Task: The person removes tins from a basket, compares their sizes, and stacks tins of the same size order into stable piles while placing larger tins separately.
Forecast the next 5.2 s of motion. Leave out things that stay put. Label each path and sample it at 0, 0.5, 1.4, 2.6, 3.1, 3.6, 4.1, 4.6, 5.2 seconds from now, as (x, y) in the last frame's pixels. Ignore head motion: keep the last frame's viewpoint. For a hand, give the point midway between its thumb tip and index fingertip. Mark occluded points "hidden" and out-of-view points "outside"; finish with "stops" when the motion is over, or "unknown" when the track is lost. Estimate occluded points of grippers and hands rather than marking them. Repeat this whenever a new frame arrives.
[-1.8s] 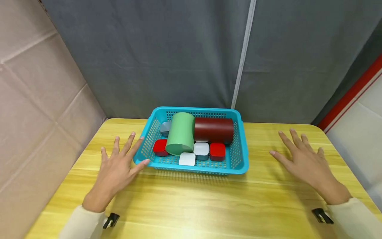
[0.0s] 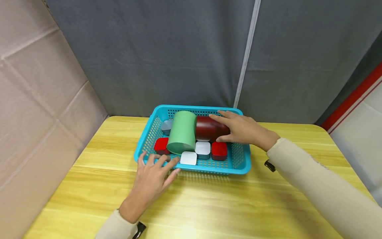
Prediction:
dark red cylindrical tin: (213, 129) (213, 129) (211, 128) (212, 127) (213, 124) (216, 115) (225, 107) (246, 95) (266, 97)
right hand: (214, 128) (209, 133) (204, 133) (206, 131) (206, 129) (210, 120) (223, 111) (247, 98) (266, 96)

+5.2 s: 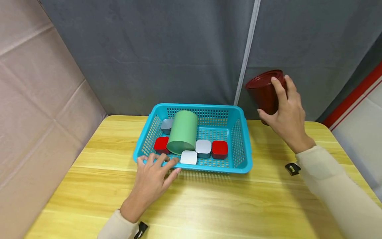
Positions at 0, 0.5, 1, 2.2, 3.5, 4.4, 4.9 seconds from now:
dark red cylindrical tin: (267, 95) (275, 105) (284, 111) (285, 114) (286, 114) stops
right hand: (268, 94) (278, 101) (286, 107) (288, 111) (289, 111) stops

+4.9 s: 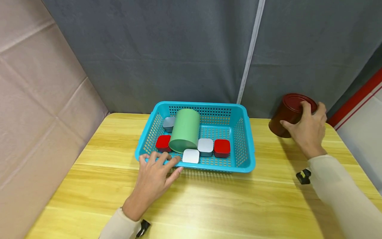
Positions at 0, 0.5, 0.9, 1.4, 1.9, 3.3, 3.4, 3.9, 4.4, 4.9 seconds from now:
right hand: (295, 111) (291, 109) (285, 109) (275, 111) (260, 112) (218, 128) (218, 130) (215, 136) (214, 139) (214, 142)

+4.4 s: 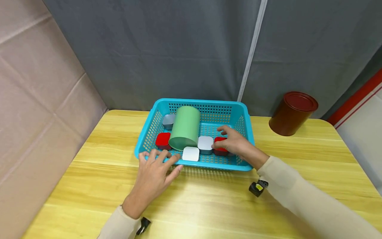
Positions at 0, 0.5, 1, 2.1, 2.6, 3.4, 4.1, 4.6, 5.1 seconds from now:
small red square tin: (221, 147) (221, 147) (220, 146) (221, 145) (225, 141) (248, 129) (267, 127) (271, 129) (266, 135)
right hand: (215, 138) (215, 140) (216, 144) (219, 143) (221, 139) (244, 127) (263, 124) (268, 126) (263, 132)

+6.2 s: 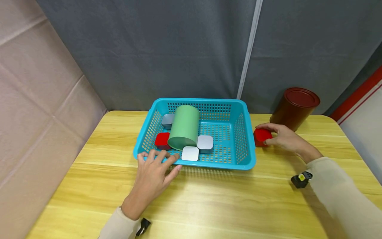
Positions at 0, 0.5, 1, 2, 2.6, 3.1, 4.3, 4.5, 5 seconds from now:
right hand: (261, 135) (262, 135) (266, 129) (236, 122) (218, 127) (210, 129) (204, 136) (204, 138) (204, 141)

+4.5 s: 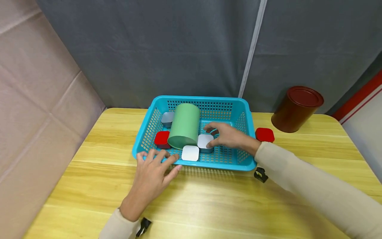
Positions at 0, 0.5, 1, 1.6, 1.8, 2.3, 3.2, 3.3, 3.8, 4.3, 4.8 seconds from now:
small silver square tin: (205, 143) (206, 142) (206, 143) (207, 143) (207, 142) (208, 141) (216, 135) (218, 134) (235, 129) (257, 125) (271, 126)
right hand: (204, 137) (205, 141) (204, 143) (206, 142) (207, 141) (208, 140) (216, 134) (217, 133) (234, 129) (257, 124) (272, 124)

